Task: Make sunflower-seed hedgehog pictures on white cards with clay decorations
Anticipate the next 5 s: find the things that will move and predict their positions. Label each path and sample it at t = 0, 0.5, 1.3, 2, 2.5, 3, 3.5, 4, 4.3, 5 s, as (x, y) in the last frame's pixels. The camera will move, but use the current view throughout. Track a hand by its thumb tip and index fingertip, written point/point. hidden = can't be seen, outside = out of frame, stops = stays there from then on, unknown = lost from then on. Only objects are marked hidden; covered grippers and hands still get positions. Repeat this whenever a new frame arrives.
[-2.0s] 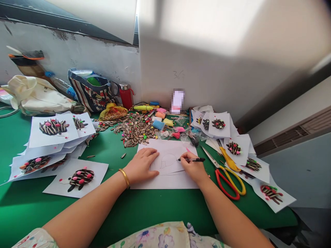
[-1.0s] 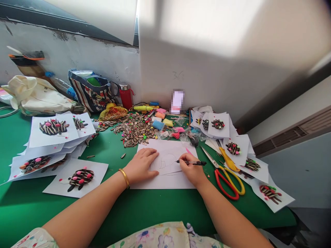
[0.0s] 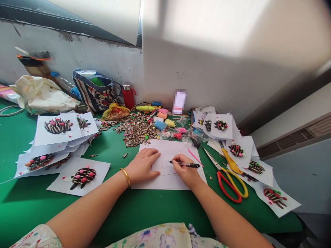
right hand: (174, 162)/(172, 164) (171, 163)/(168, 164) (171, 164)/(168, 165) (171, 166)/(169, 168) (170, 168)/(167, 169) (175, 162)/(173, 164) (174, 164)/(173, 165) (179, 162)/(177, 164) (177, 165)/(176, 167) (176, 165)/(174, 167)

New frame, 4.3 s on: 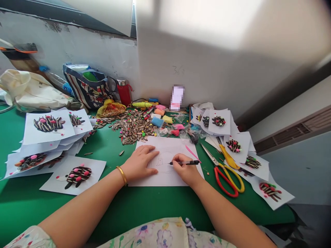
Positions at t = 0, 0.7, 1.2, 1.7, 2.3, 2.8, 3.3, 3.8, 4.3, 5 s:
black pen: (185, 163) (183, 163) (183, 163) (184, 162) (184, 162) (187, 159) (187, 160) (188, 159) (187, 159) (189, 157)
right hand: (174, 162)/(173, 164) (172, 162)/(170, 164) (173, 163)/(170, 165) (173, 163)/(171, 165) (174, 162)/(172, 164) (177, 159)/(176, 162) (177, 160)/(176, 162) (178, 159)/(176, 162) (178, 159)/(177, 161) (180, 153)/(178, 150)

